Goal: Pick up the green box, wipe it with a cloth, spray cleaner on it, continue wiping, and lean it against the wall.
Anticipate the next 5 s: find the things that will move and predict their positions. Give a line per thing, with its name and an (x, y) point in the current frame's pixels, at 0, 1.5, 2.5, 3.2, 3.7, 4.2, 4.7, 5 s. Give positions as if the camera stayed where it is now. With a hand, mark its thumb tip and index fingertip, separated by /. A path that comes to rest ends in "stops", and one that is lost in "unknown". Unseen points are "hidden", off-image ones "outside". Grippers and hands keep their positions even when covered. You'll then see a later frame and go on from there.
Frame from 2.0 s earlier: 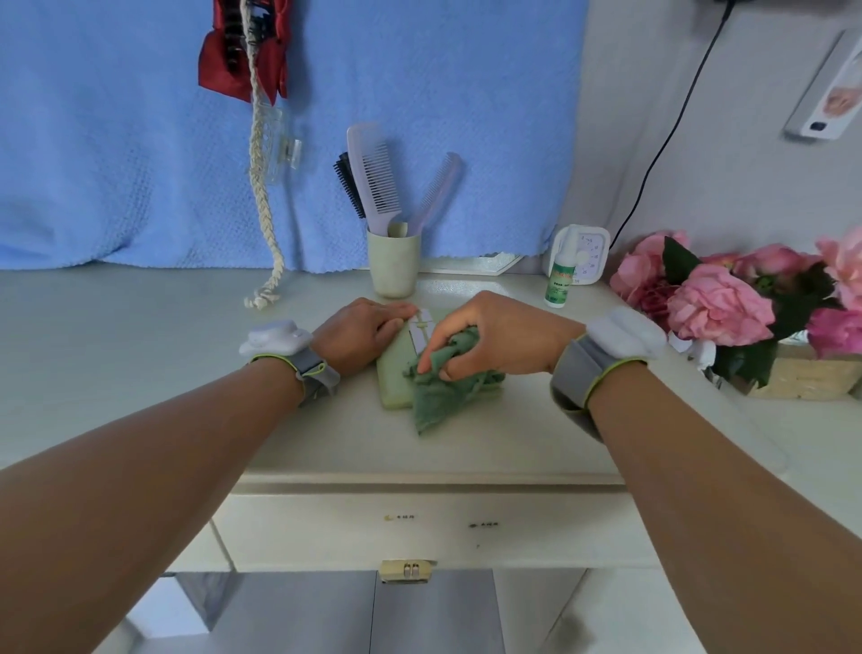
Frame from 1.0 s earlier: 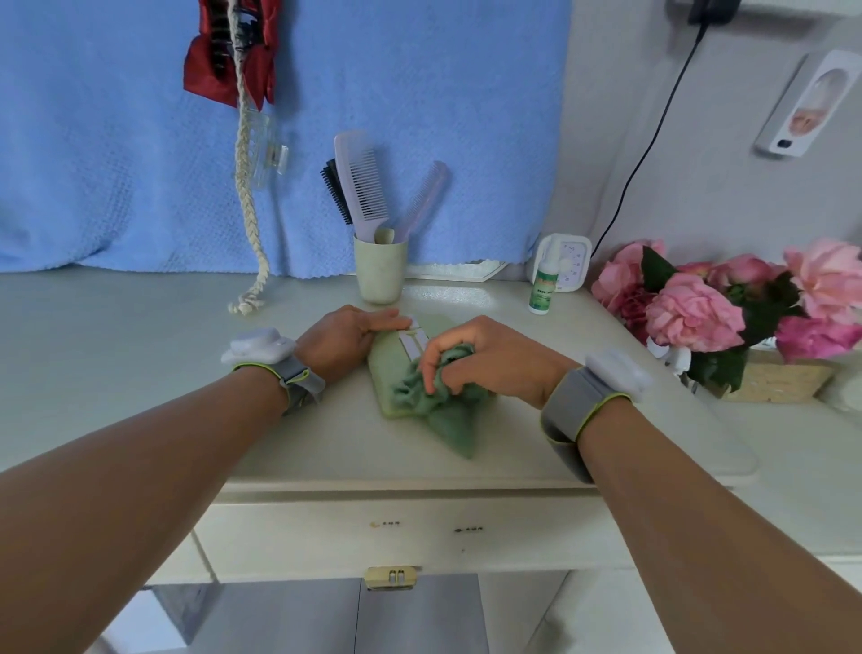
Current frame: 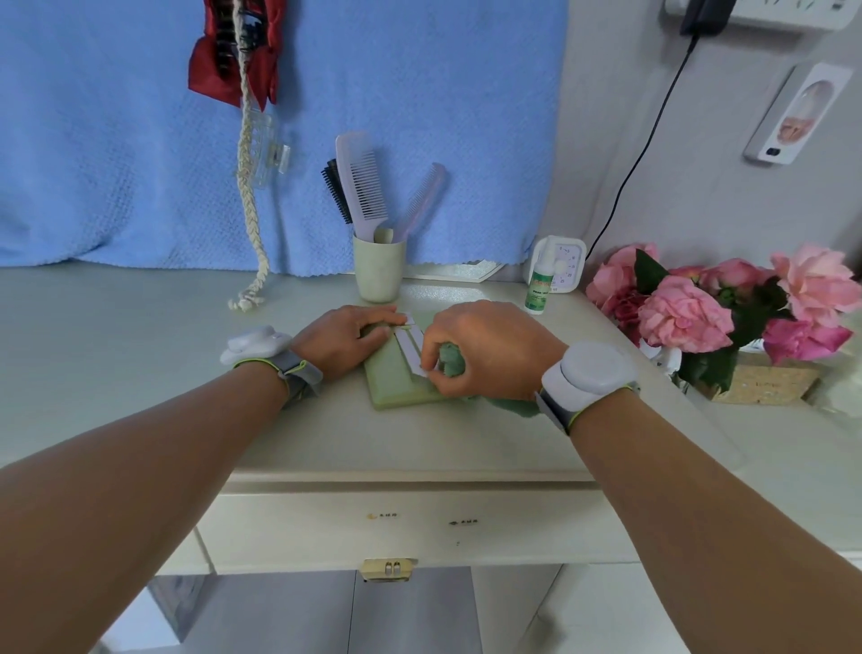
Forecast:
flat light green box with white folding stand: (415, 359) (405, 368) (391, 357) (391, 356) (408, 360) (397, 358) (402, 361) (395, 361)
green cleaning cloth: (469, 371) (388, 311) (416, 379) (423, 380) (429, 335) (431, 362) (417, 333) (406, 357)
left hand: (390, 325)/(408, 313) (388, 324)/(389, 308) (388, 309)/(393, 316) (388, 310)/(393, 318) (393, 320)/(393, 324) (392, 312)/(393, 306) stops
right hand: (431, 371)/(426, 368) (392, 304)/(417, 301) (447, 374)/(403, 366) (441, 369)/(401, 360) (442, 323)/(414, 321) (468, 362)/(417, 354) (429, 323)/(417, 319) (442, 358)/(400, 350)

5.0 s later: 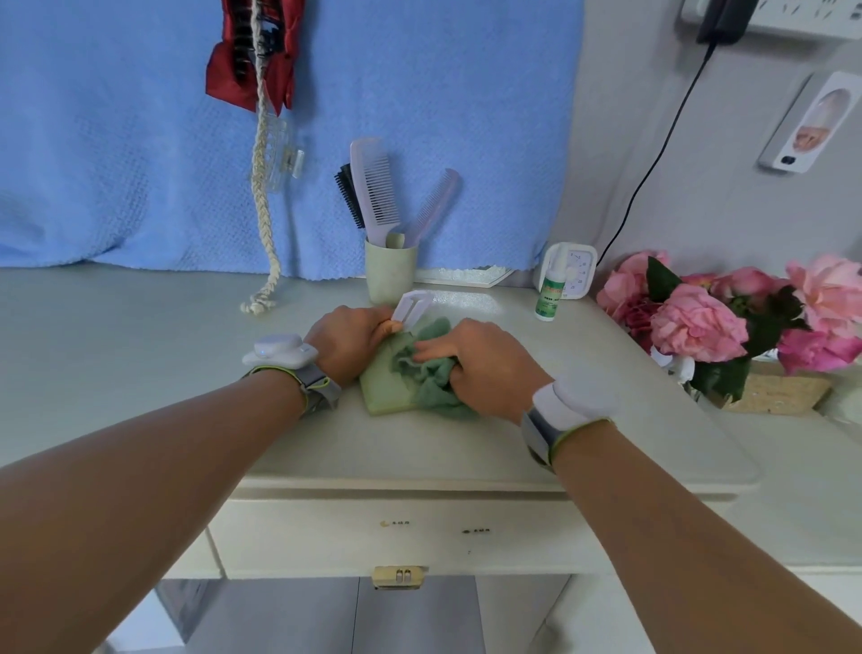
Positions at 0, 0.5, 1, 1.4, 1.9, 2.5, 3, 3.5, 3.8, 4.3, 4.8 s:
flat light green box with white folding stand: (407, 367) (404, 366) (426, 361) (436, 359) (421, 365) stops
green cleaning cloth: (431, 369) (422, 409) (488, 388) (542, 356) (555, 321) stops
small green and white spray bottle: (551, 287) (551, 287) (551, 287) (551, 287) (548, 281) (473, 262) (482, 305) (442, 305) (475, 311) (477, 345) (529, 297)
left hand: (400, 319)/(405, 309) (398, 319)/(391, 334) (388, 326)/(409, 318) (390, 337)/(415, 338) (390, 332)/(405, 338) (393, 319)/(398, 301) (388, 324)/(399, 307) (382, 322)/(393, 304) (381, 323)/(395, 304) (380, 324)/(402, 315) (380, 324)/(403, 318)
right hand: (455, 365)/(413, 356) (442, 378)/(394, 379) (502, 367)/(457, 380) (560, 337)/(523, 338) (535, 275)/(563, 286) (466, 259)/(473, 250) (469, 277)/(441, 262) (430, 306)/(411, 286) (462, 315)/(452, 297) (466, 349)/(442, 338) (508, 286)/(507, 249)

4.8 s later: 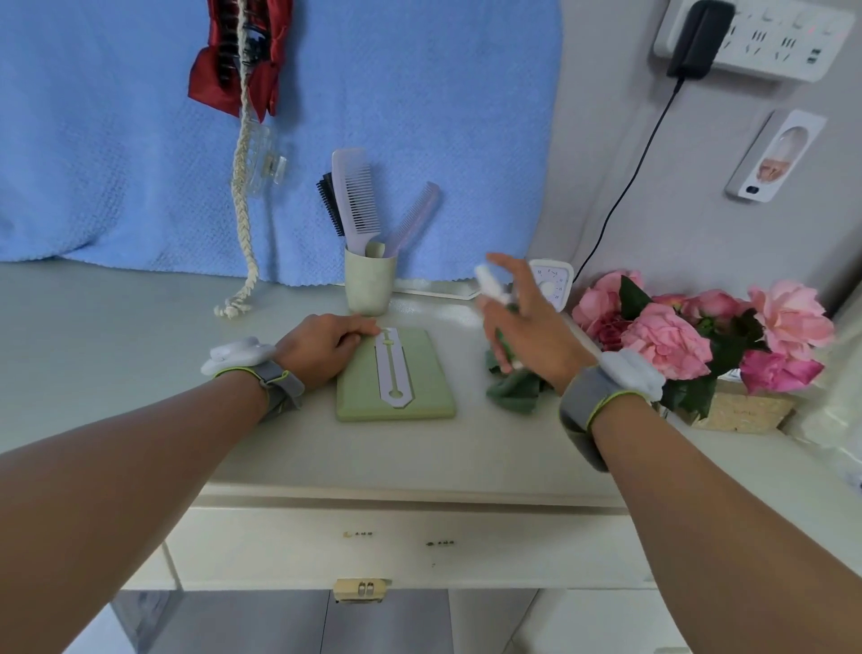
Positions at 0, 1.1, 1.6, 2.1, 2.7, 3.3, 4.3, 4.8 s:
flat light green box with white folding stand: (393, 372) (394, 373) (394, 375) (396, 375) (391, 374) (394, 372) (401, 363) (403, 343)
green cleaning cloth: (516, 382) (506, 368) (384, 345) (415, 392) (389, 377) (395, 337) (426, 352) (432, 301)
small green and white spray bottle: (501, 310) (519, 295) stops
left hand: (356, 332)/(379, 327) (373, 339)/(381, 326) (374, 338)/(382, 334) (375, 337)/(386, 331) (364, 334)/(373, 330) (362, 334)/(378, 325) (372, 319)/(348, 334) (354, 302)/(348, 330)
right hand: (481, 299)/(482, 263) (508, 368)/(499, 352) (391, 327)/(389, 328) (430, 397)/(400, 373) (401, 369)/(370, 355) (408, 339)/(397, 331) (448, 368)/(425, 341) (443, 325)/(441, 298)

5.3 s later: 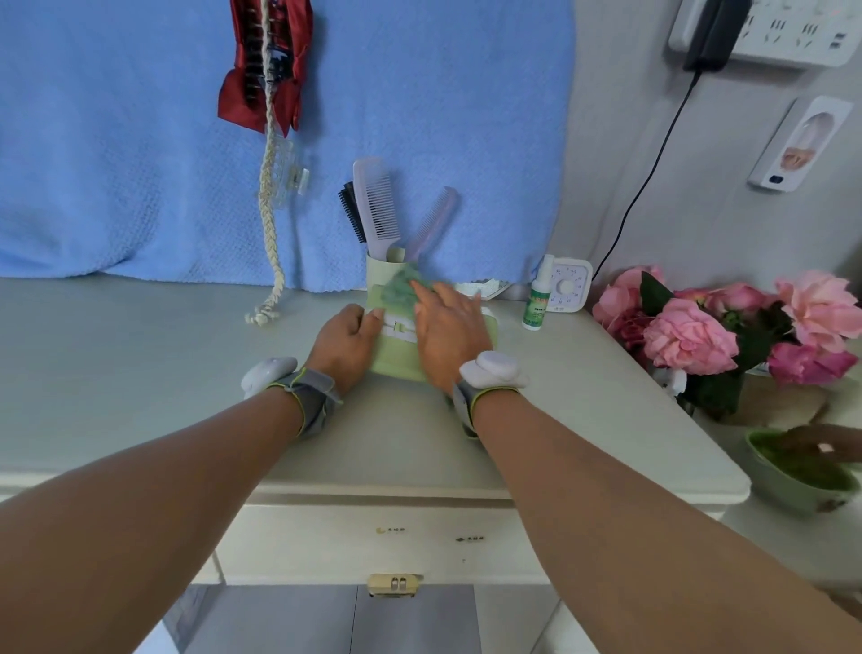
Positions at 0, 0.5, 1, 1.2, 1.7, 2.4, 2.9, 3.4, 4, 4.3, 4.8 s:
flat light green box with white folding stand: (426, 337) (439, 344) (431, 339) (423, 330) (429, 326) (423, 332) (416, 320) (427, 323) (424, 256) (434, 267) (447, 304)
green cleaning cloth: (401, 290) (377, 279) (455, 302) (489, 322) (476, 333) (434, 347) (445, 323) (476, 322) (409, 346) (430, 324) (518, 296)
left hand: (376, 306)/(367, 332) (378, 311)/(376, 331) (375, 305)/(366, 331) (367, 299)/(359, 324) (400, 326)/(393, 326) (390, 324)/(394, 340) (379, 314)/(378, 342) (381, 312)/(385, 330) (384, 303)/(390, 286) (390, 312)/(397, 294) (406, 329)/(411, 317)
right hand: (423, 305)/(416, 282) (384, 316)/(375, 291) (467, 315)/(468, 295) (495, 353)/(496, 343) (487, 337)/(475, 310) (442, 326)/(455, 301) (454, 316)/(454, 284) (506, 306)/(528, 304) (404, 344)/(410, 343) (429, 313)/(435, 319) (531, 285)/(538, 298)

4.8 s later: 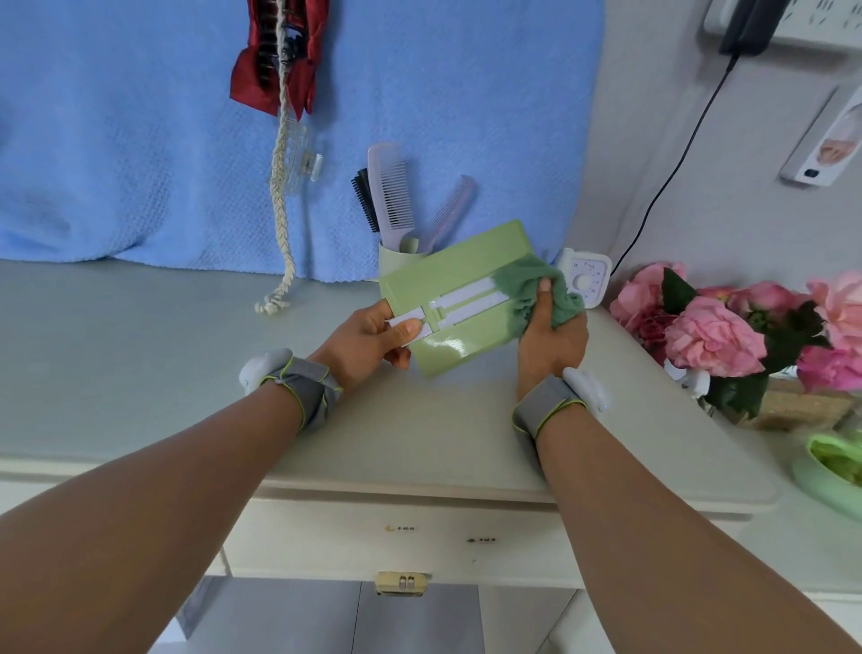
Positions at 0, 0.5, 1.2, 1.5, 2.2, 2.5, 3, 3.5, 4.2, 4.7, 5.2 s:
flat light green box with white folding stand: (462, 297) (437, 302) (459, 316) (455, 319) (453, 327) (438, 319) (428, 317) (439, 313) (446, 314) (449, 318) (454, 332)
green cleaning cloth: (536, 290) (491, 305) (393, 276) (412, 279) (396, 294) (461, 305) (491, 325) (503, 335) (502, 339) (495, 336) (505, 312)
left hand: (419, 322)/(425, 310) (379, 301)/(382, 306) (390, 304)/(399, 295) (394, 302)/(404, 295) (388, 315)/(388, 323) (387, 306)/(384, 322) (380, 302)/(376, 320) (388, 302)/(385, 312) (397, 304)/(395, 305) (434, 328)/(415, 264) (439, 327)/(431, 304)
right hand: (550, 279)/(556, 293) (505, 318)/(516, 303) (413, 298)/(395, 247) (440, 288)/(442, 267) (416, 325)/(395, 292) (460, 325)/(453, 292) (502, 343)/(495, 324) (487, 320)/(507, 310) (507, 302)/(521, 305) (499, 297)/(508, 305) (533, 264)/(503, 273)

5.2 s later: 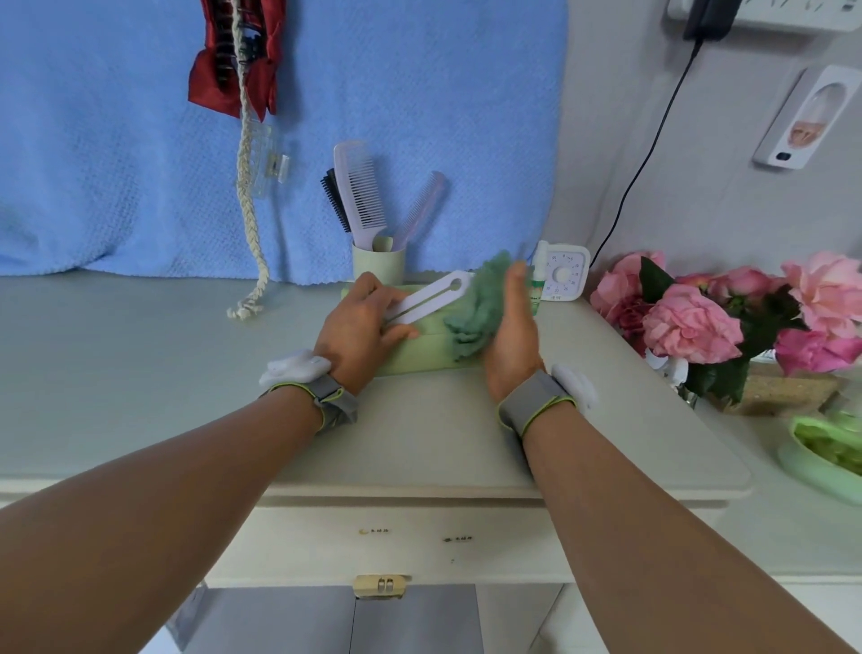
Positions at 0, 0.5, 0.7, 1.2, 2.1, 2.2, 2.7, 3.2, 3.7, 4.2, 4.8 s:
flat light green box with white folding stand: (428, 329) (408, 361) (408, 359) (392, 359) (402, 358) (401, 358) (424, 356) (420, 361) (405, 367) (434, 365) (415, 366)
green cleaning cloth: (478, 306) (421, 318) (424, 320) (406, 325) (417, 337) (416, 338) (458, 330) (452, 337) (416, 375) (469, 331) (435, 345)
left hand: (413, 324)/(404, 302) (400, 332)/(400, 313) (403, 328)/(402, 315) (384, 301)/(398, 300) (403, 330)/(399, 317) (404, 334)/(398, 317) (401, 342)/(398, 328) (401, 325)/(397, 332) (406, 310)/(391, 332) (429, 350)/(412, 339) (412, 335)/(397, 334)
right hand: (501, 256)/(476, 267) (393, 307)/(399, 323) (418, 301)/(418, 311) (386, 319)/(406, 322) (413, 340)/(408, 347) (411, 348)/(405, 357) (474, 324)/(478, 336) (456, 332)/(469, 354) (416, 367)/(401, 371) (480, 323)/(494, 344) (421, 345)/(432, 342)

